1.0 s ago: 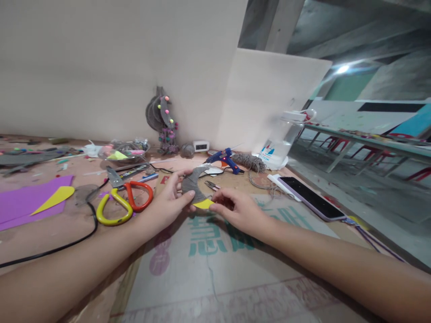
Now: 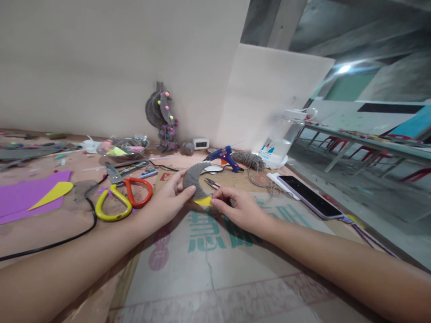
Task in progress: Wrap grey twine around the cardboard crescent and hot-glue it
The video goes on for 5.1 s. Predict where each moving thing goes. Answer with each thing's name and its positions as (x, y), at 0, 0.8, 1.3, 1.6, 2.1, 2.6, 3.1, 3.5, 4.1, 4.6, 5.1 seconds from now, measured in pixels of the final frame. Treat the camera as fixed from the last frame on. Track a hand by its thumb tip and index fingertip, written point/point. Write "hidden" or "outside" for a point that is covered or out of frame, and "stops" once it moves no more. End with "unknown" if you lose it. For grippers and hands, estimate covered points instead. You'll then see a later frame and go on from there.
yellow crescent wrapped in grey twine: (192, 183) (201, 179) (193, 180) (194, 179) (193, 181) (201, 175) (200, 175) (199, 177) (191, 181) (198, 187) (195, 185)
small pink thread snips: (212, 184) (212, 184) (212, 184) (212, 184) (212, 184) (212, 184) (212, 184) (212, 184) (212, 184) (217, 186) (236, 163)
left hand: (198, 186)/(197, 172) (188, 178)/(186, 176) (198, 188)/(196, 187) (194, 191)/(199, 186) (200, 193)/(203, 183) (192, 183)/(189, 172) (193, 185)/(191, 177) (190, 181)/(193, 178) (194, 181)/(195, 188) (197, 185)/(199, 191) (196, 186)/(196, 187)
right hand: (212, 201)/(214, 208) (220, 190)/(219, 196) (218, 195)/(216, 200) (219, 192)/(218, 198) (214, 196)/(213, 205) (219, 189)/(219, 201) (217, 190)/(219, 201) (216, 191)/(218, 202) (224, 180)/(227, 193) (222, 189)/(215, 182) (242, 166)/(235, 162)

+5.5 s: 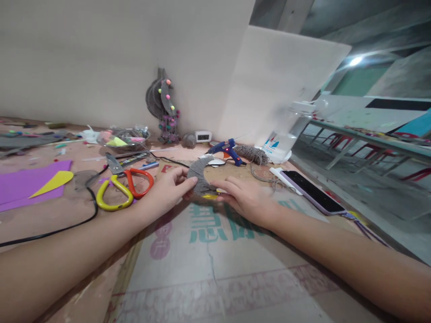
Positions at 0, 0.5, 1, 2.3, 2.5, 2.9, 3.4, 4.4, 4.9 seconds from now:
small pink thread snips: (214, 192) (212, 192) (212, 192) (214, 193) (216, 190) (220, 191) (213, 192) (225, 219) (227, 167)
right hand: (218, 196)/(212, 185) (218, 198)/(211, 187) (219, 198)/(212, 188) (220, 198)/(215, 188) (221, 196)/(215, 187) (221, 196)/(216, 186) (220, 199)/(214, 188) (223, 199)/(222, 200) (230, 176)/(228, 164)

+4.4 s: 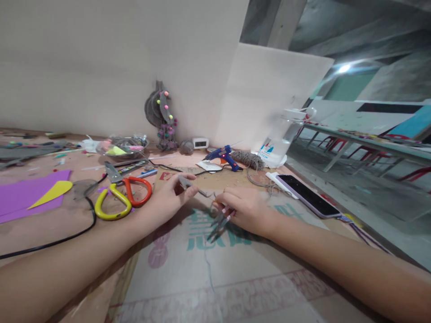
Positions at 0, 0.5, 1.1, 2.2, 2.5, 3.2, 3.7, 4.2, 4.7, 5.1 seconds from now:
small pink thread snips: (220, 225) (222, 173) (215, 183) (215, 183) (215, 183) (215, 183) (215, 183) (215, 183) (219, 185) (229, 170)
left hand: (197, 186)/(195, 180) (194, 182)/(192, 182) (199, 187)/(196, 183) (198, 188)/(196, 190) (198, 187)/(195, 189) (197, 190)/(196, 193) (196, 184)/(191, 188) stops
right hand: (219, 205)/(219, 206) (226, 182)/(224, 171) (209, 196)/(208, 200) (213, 191)/(212, 202) (217, 185)/(220, 189) (210, 197)/(210, 204) (226, 181)/(231, 189) (221, 187)/(218, 178) (228, 186)/(220, 184) (231, 174)/(224, 173)

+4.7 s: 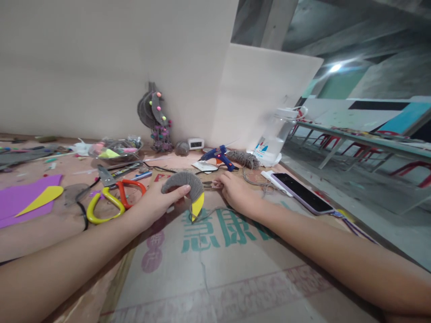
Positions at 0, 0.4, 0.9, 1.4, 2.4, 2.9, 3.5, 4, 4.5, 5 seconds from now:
small pink thread snips: (212, 185) (220, 170) (211, 185) (211, 186) (211, 187) (216, 183) (212, 187) (215, 182) (213, 186) (212, 188)
right hand: (223, 186)/(216, 184) (226, 174)/(219, 173) (215, 188)/(211, 188) (215, 189)/(212, 191) (214, 190)/(210, 193) (217, 186)/(212, 188) (215, 189)/(210, 191) (217, 186)/(213, 189) (216, 188)/(211, 190) (215, 190)/(210, 194)

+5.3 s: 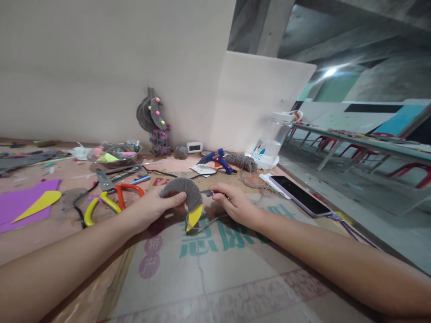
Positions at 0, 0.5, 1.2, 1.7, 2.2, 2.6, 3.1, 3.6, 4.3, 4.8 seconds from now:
small pink thread snips: (208, 193) (210, 187) (209, 191) (209, 190) (210, 188) (208, 190) (208, 190) (208, 191) (212, 183) (205, 185)
right hand: (213, 193)/(209, 198) (214, 190)/(210, 192) (213, 192)/(208, 195) (212, 192)/(209, 195) (215, 190)/(209, 191) (213, 192)/(209, 193) (213, 193)/(207, 192) (213, 192)/(207, 192) (216, 186)/(210, 182) (215, 187)/(209, 175)

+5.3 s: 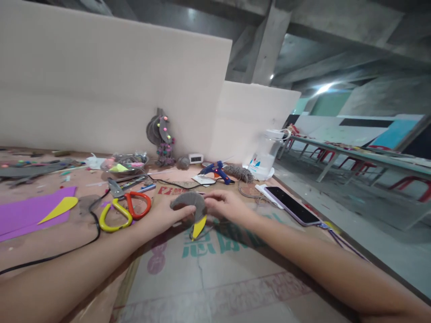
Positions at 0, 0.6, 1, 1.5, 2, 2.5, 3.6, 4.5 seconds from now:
yellow crescent wrapped in grey twine: (195, 202) (194, 201) (193, 198) (193, 197) (190, 195) stops
blue hot glue gun: (216, 170) (216, 170) (216, 170) (215, 169) (233, 175) (227, 207) (221, 216) (221, 218)
left hand: (194, 208)/(191, 212) (193, 202)/(188, 214) (192, 200)/(191, 206) (191, 199)/(191, 205) (188, 197)/(188, 204) (187, 195)/(187, 197) (187, 197)/(188, 199) (188, 198)/(188, 201)
right hand: (205, 201)/(202, 203) (212, 190)/(213, 197) (229, 177)/(230, 172) (217, 177)/(219, 172) (226, 184)/(224, 184) (221, 217)/(220, 215) (215, 225)/(226, 225) (215, 228)/(223, 226)

